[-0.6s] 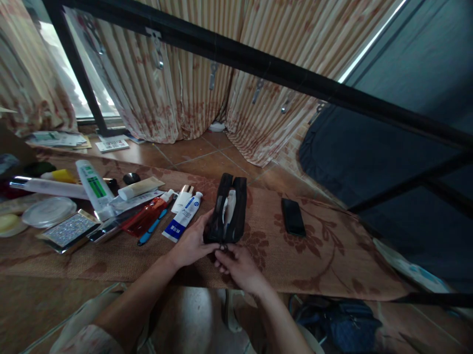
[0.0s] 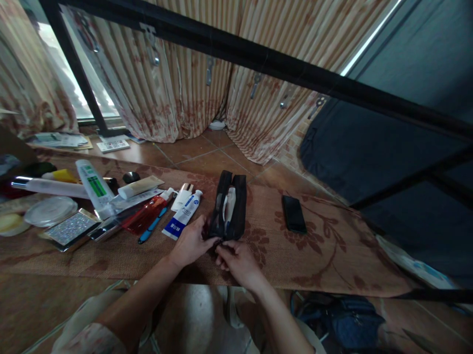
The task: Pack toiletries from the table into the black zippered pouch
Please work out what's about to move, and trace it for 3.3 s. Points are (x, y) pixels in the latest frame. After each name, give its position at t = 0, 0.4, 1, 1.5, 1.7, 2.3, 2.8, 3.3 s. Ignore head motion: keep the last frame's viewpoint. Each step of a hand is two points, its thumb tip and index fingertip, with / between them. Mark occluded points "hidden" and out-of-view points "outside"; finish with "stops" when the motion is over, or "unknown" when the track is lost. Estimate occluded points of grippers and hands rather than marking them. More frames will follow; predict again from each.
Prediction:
left hand: (216, 237)/(212, 227) (212, 239)/(213, 236) (211, 239)/(213, 238) (210, 239)/(209, 242) (210, 239)/(210, 241) (210, 238)/(210, 241) (210, 241)/(213, 240) (210, 244)/(210, 243)
right hand: (216, 247)/(216, 258) (213, 242)/(210, 254) (212, 243)/(209, 252) (214, 241)/(210, 250) (214, 241)/(210, 251) (224, 232)/(215, 238) (229, 221)/(218, 223) (213, 236)/(205, 239)

